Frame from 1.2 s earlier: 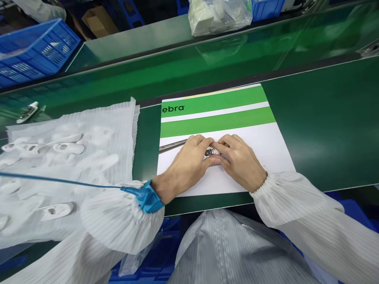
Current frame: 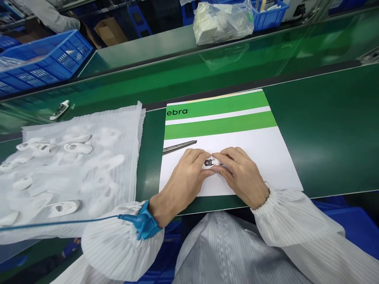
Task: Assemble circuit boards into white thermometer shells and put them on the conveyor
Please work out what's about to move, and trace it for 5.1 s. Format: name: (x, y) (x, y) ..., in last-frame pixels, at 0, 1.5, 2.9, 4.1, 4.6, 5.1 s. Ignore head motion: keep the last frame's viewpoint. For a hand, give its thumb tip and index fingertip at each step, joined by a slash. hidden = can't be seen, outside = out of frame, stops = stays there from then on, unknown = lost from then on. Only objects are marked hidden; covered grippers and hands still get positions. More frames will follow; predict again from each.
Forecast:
white thermometer: (210, 163) (209, 165) (216, 163) (235, 159) (249, 99) (269, 72)
left hand: (212, 169)/(213, 157) (205, 172)/(207, 160) (219, 146)/(217, 152) (250, 175)/(250, 161) (182, 110)/(185, 112) (181, 111)/(185, 114)
right hand: (214, 166)/(212, 156) (220, 165)/(213, 159) (229, 166)/(218, 157) (242, 150)/(227, 149) (256, 113)/(252, 106) unknown

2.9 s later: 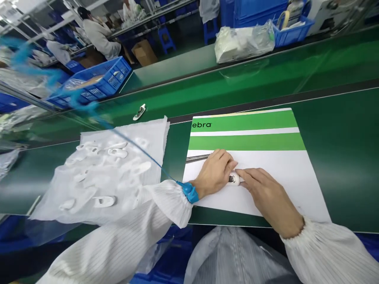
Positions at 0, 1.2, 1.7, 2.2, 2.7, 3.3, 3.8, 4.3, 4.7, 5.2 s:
white thermometer: (232, 179) (251, 177) (267, 128) (286, 111) (317, 85) stops
white thermometer body with circuit board: (139, 113) (139, 113) (139, 113) (139, 113) (139, 113) (181, 99) (206, 102) (228, 180) (228, 178) (221, 176)
left hand: (236, 162)/(233, 167) (267, 196)/(267, 182) (202, 125)/(204, 126) (201, 126)/(204, 128) (202, 127)/(205, 129) (185, 105)/(182, 105) (201, 107)/(198, 110) (215, 171)/(218, 164) (226, 167)/(231, 169) (211, 179)/(213, 173)
right hand: (245, 183)/(235, 173) (259, 171)/(244, 167) (275, 134)/(270, 125) unknown

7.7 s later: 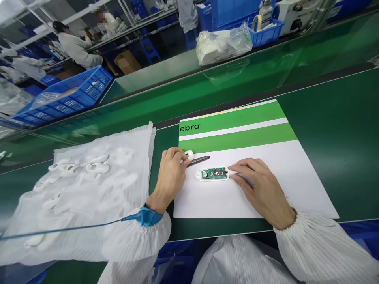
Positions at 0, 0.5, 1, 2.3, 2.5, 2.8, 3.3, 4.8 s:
white thermometer cover shell: (186, 155) (221, 170) (222, 170) (217, 169) (217, 170) (215, 173) (216, 177) (217, 179)
left hand: (186, 159)/(187, 160) (218, 177)/(220, 174) (220, 176)/(224, 168) (226, 178)/(224, 163) (225, 177)/(225, 165) (222, 180)/(221, 165) (216, 179)/(217, 168) (218, 181)/(218, 170)
right hand: (233, 174)/(228, 169) (235, 172)/(229, 170) (235, 173)/(229, 170) (225, 174)/(221, 164) (226, 174)/(222, 164) (226, 173)/(222, 163) (224, 174)/(221, 167) (225, 178)/(221, 171)

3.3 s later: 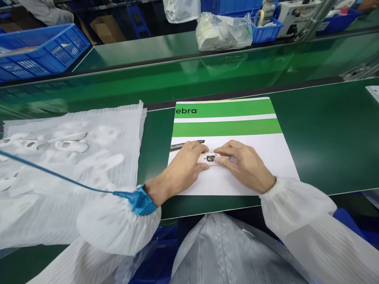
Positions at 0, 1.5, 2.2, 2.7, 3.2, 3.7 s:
white thermometer body with circuit board: (210, 159) (209, 162) (214, 156) (217, 155) (225, 163) (236, 160)
white thermometer cover shell: (210, 159) (209, 162) (214, 156) (217, 154) (226, 166) (236, 160)
left hand: (208, 164)/(209, 153) (209, 165)/(210, 155) (218, 137)/(216, 145) (218, 146)/(216, 155) (234, 177)/(231, 167) (239, 173)/(239, 159)
right hand: (216, 158)/(213, 152) (216, 162)/(213, 156) (216, 161)/(212, 151) (231, 152)/(224, 151) (239, 143)/(232, 145) (245, 135)/(231, 141)

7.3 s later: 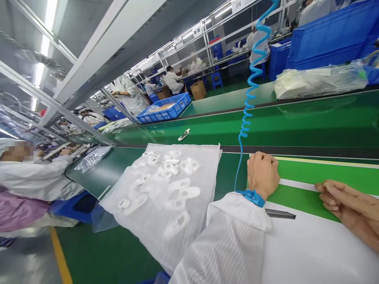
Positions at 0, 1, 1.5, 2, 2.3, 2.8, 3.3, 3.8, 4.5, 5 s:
white thermometer body with circuit board: (184, 135) (184, 135) (212, 145) (248, 159) (275, 169) (313, 243) (311, 240) (318, 243) (330, 267) (328, 260)
white thermometer cover shell: (171, 168) (171, 168) (171, 168) (171, 168) (171, 168) (171, 168) (171, 168) (171, 168) (171, 168) (197, 171)

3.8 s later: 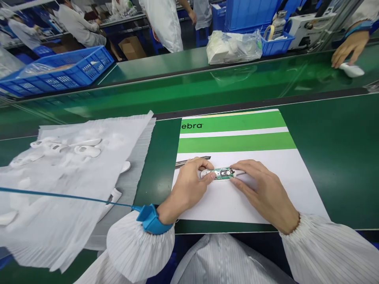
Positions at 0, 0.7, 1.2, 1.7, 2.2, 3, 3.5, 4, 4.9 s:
white thermometer body with circuit board: (219, 174) (213, 184) (215, 180) (218, 176) (220, 176) (225, 176) stops
white thermometer cover shell: (87, 151) (87, 151) (124, 148) (162, 145) (205, 161) (225, 173) stops
left hand: (213, 173)/(214, 172) (164, 174)/(166, 169) unknown
right hand: (236, 178)/(233, 168) (235, 177)/(237, 174) (234, 178)/(233, 171) (234, 182)/(231, 170) (221, 180)/(218, 182) (242, 178)/(238, 174) (242, 177)/(237, 173) (241, 175)/(236, 171) (233, 176)/(228, 165)

